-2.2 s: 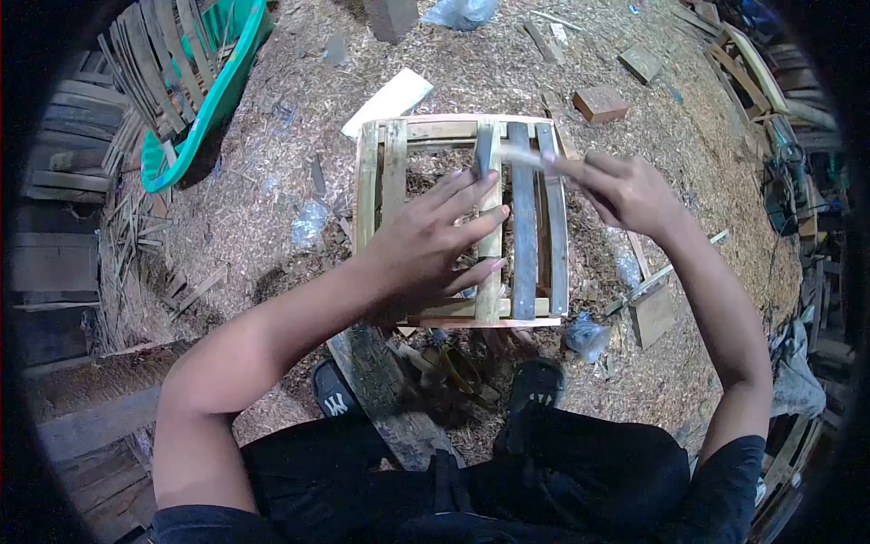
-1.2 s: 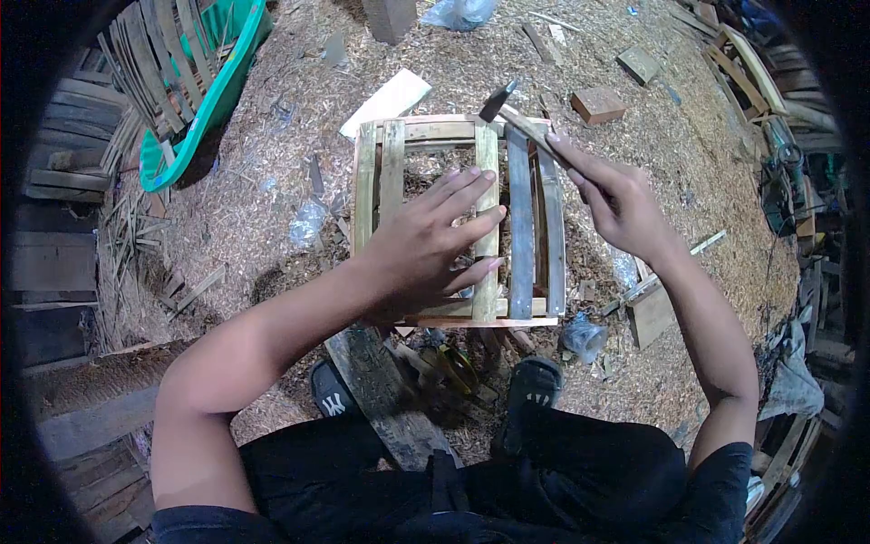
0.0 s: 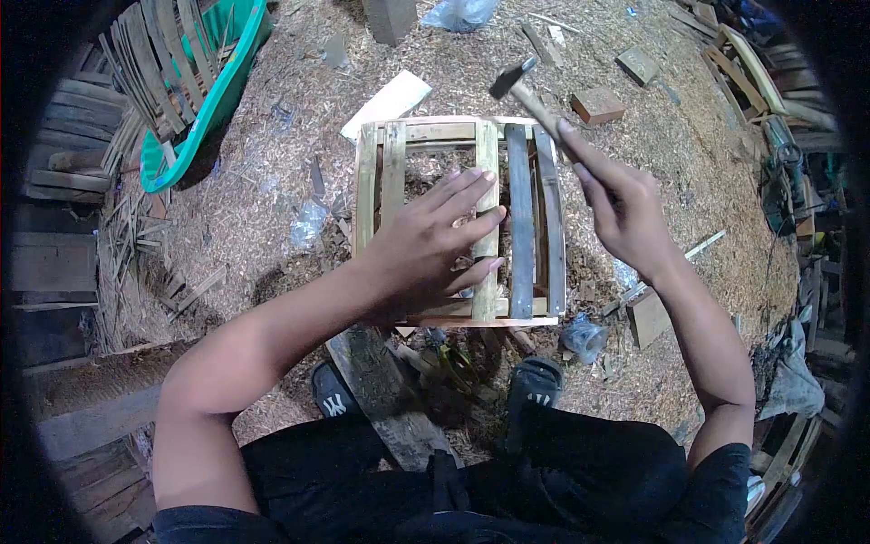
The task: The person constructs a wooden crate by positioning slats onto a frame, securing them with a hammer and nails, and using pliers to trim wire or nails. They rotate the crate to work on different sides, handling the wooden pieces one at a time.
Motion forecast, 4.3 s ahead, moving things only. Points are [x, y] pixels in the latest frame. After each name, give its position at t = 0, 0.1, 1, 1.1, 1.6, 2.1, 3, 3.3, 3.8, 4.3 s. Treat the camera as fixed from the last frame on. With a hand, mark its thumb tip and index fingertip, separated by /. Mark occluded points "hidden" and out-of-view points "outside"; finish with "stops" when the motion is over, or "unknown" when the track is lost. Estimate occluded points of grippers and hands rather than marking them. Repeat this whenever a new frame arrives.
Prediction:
wooden-handled hammer: [541, 113] [537, 118] [529, 144] [541, 124] [524, 167] [514, 176] [525, 147] [547, 138] stops
left hand: [485, 261]/[507, 209] [486, 261]/[505, 209] [488, 261]/[500, 212] [491, 261]/[497, 214] [492, 264]/[495, 219] [491, 262]/[492, 216] [489, 261]/[491, 216] [486, 226]/[488, 181] [492, 147]/[476, 114] [494, 145]/[477, 117]
right hand: [580, 176]/[556, 130] [582, 176]/[563, 128] [579, 179]/[561, 134] [575, 185]/[551, 145] [571, 203]/[546, 169] [562, 209]/[531, 173] [553, 195]/[538, 147] [532, 195]/[556, 151] stops

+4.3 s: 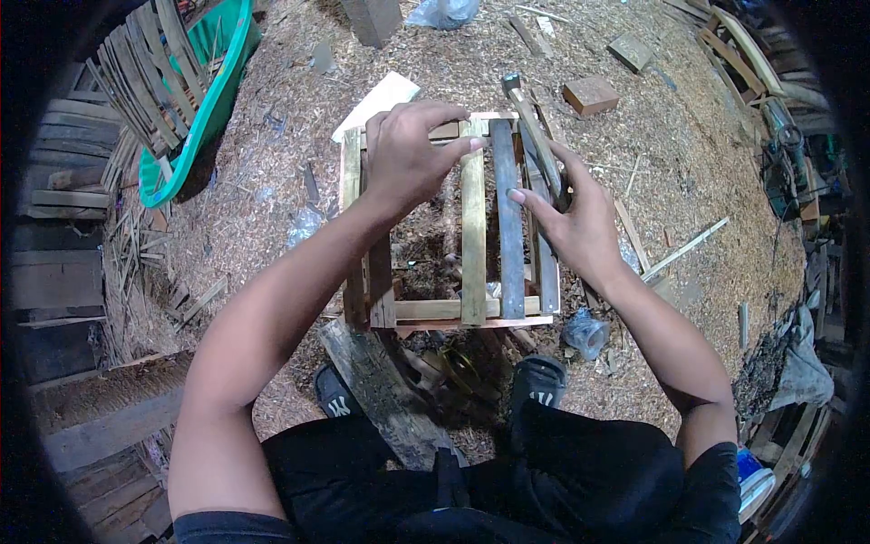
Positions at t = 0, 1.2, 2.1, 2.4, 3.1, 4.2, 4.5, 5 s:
wooden-handled hammer: [534, 135] [546, 139] [560, 151] [556, 180] [554, 216] [557, 277] hidden hidden
pale wooden slat: [473, 223] [472, 224] [439, 203] [442, 205] [444, 202] [333, 247] [352, 234] [294, 284]
green and yellow pliers: [464, 367] [464, 367] [464, 367] [464, 367] [464, 367] [451, 349] [468, 431] [435, 528]
left hand: [477, 142]/[458, 115] [475, 169]/[466, 114] [423, 103]/[425, 105] [428, 103]/[432, 102] [424, 94]/[431, 90] [269, 134]/[275, 127] [257, 137]/[268, 106] [262, 171]/[278, 128]
right hand: [517, 195]/[545, 144] [519, 196]/[548, 144] [555, 172]/[565, 157] [562, 189]/[566, 184] [573, 213]/[569, 209] [471, 334]/[475, 319] [514, 400]/[494, 380] [560, 415]/[502, 327]

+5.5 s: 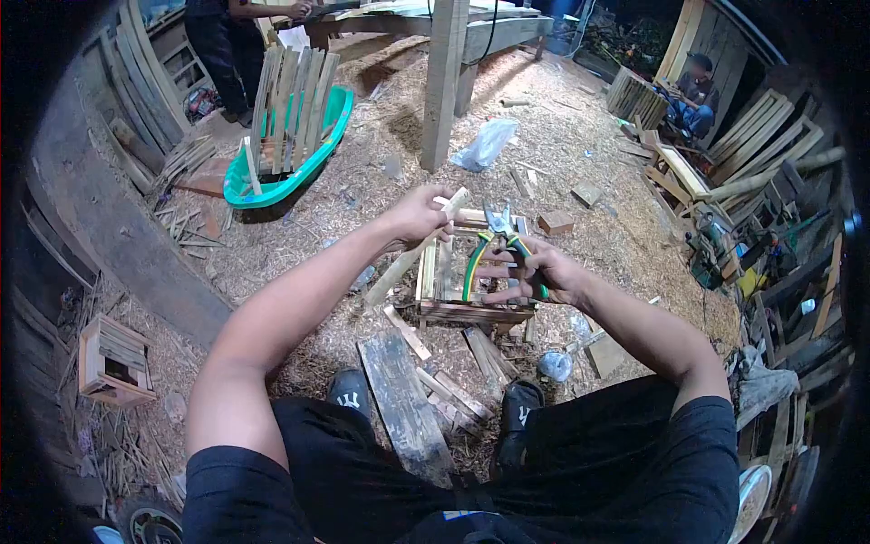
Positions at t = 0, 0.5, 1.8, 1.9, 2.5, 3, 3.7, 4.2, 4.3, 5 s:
pale wooden slat: [413, 250] [410, 252] [410, 260] [409, 261] [412, 263] [416, 283] [417, 280] [410, 282] [410, 284] [405, 294]
green and yellow pliers: [500, 250] [501, 246] [501, 228] [501, 226] [503, 229] [495, 249] [504, 271] [498, 278] [498, 277] [488, 282]
left hand: [452, 210]/[454, 197] [448, 226]/[457, 218] [450, 227]/[462, 225] [449, 229]/[463, 226] [456, 237]/[467, 239] [454, 259]/[462, 263] [457, 262]/[466, 266] [447, 268]/[451, 280] [446, 270]/[450, 282] [446, 280]/[446, 287]
right hand: [527, 276]/[491, 239] [523, 277]/[483, 239] [507, 256]/[505, 213] [510, 254]/[506, 212] [512, 249]/[513, 227] [515, 265]/[509, 246] [496, 284]/[500, 263] [495, 292]/[498, 265] [494, 290]/[498, 265] [490, 296]/[493, 271]

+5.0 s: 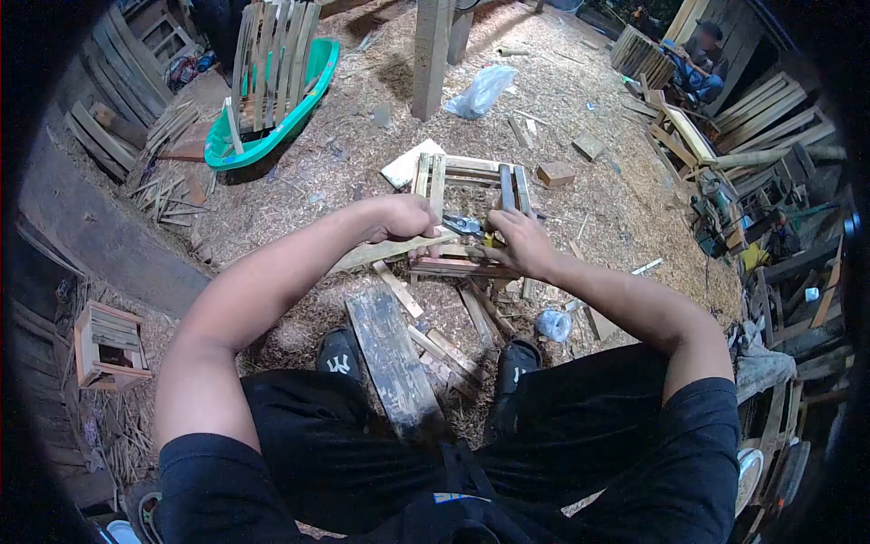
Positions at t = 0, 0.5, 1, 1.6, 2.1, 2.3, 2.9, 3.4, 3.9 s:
pale wooden slat: [391, 249] [392, 253] [396, 238] [396, 229] [392, 229] [396, 238] [377, 220] [386, 218] [413, 203]
green and yellow pliers: [483, 235] [483, 236] [485, 218] [491, 207] [491, 203] [507, 191] [498, 206] [507, 220] [516, 243]
left hand: [436, 233]/[436, 241] [435, 238]/[436, 247] [438, 215]/[439, 233] [439, 207]/[444, 225] [440, 207]/[444, 222] [432, 215]/[438, 230] [411, 188]/[422, 189] [422, 183]/[433, 177] [443, 161]/[448, 152]
right hand: [484, 251]/[489, 223] [480, 249]/[480, 214] [487, 237]/[489, 206] [505, 221]/[504, 195] [508, 207]/[500, 184] [519, 193]/[515, 172] [510, 219]/[505, 202] [515, 220]/[509, 217] [526, 249]/[513, 241]

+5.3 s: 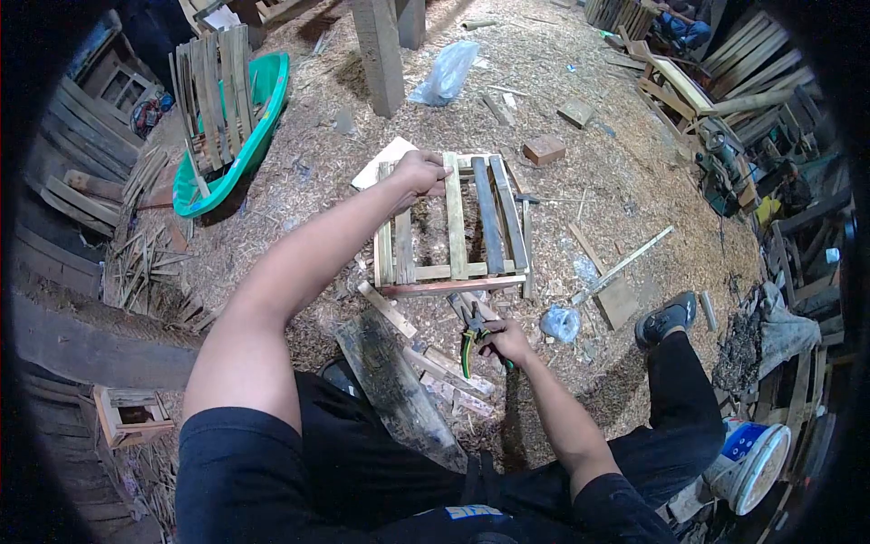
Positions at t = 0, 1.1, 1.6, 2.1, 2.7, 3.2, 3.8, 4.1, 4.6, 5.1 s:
left hand: [452, 169]/[445, 165] [462, 177]/[449, 155] [464, 177]/[454, 157] [464, 177]/[452, 157] [463, 176]/[454, 156] [464, 177]/[454, 158] [465, 178]/[454, 159] [465, 178]/[452, 157] [466, 179]/[455, 158] [465, 183]/[440, 137]
right hand: [484, 341]/[480, 332] [485, 343]/[480, 331] [486, 340]/[480, 332] [485, 342]/[480, 331] [500, 327]/[499, 317] [567, 321]/[570, 313] [560, 329]/[566, 318] [561, 329]/[567, 318] [566, 328]/[569, 326] [566, 325]/[571, 326]

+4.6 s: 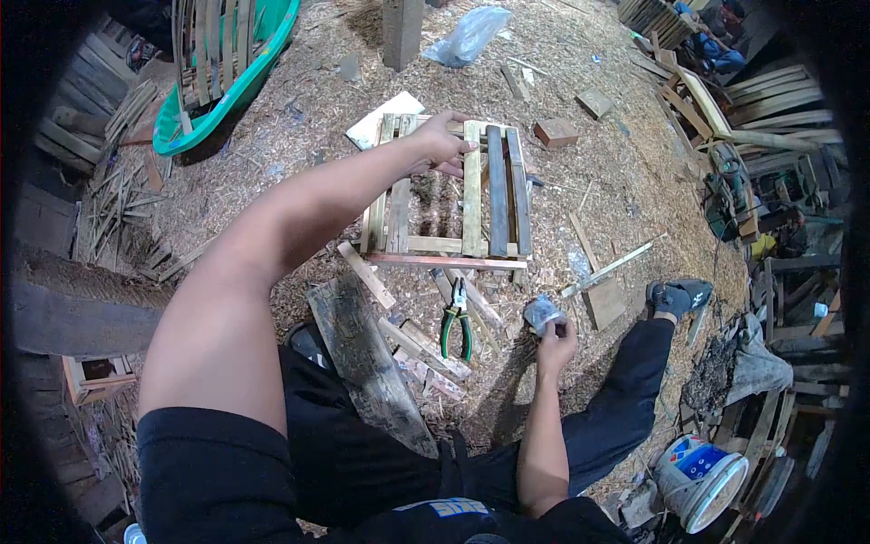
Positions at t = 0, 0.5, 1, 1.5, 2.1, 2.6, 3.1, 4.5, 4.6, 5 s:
small metal nail: hidden [557, 322] [576, 280] [508, 114] [470, 120] [471, 121] [470, 123] [487, 316] [480, 322] hidden
left hand: [478, 147]/[468, 123] [477, 151]/[457, 97] [475, 151]/[467, 120] [469, 154]/[460, 120] stops
right hand: [552, 321]/[555, 320] [552, 318]/[557, 320] [575, 283]/[578, 280] [516, 121]/[515, 119] [480, 123]/[481, 118] [479, 125]/[482, 120] [478, 131]/[484, 124] [494, 323]/[493, 322] [487, 328]/[487, 326] [480, 328]/[482, 322]

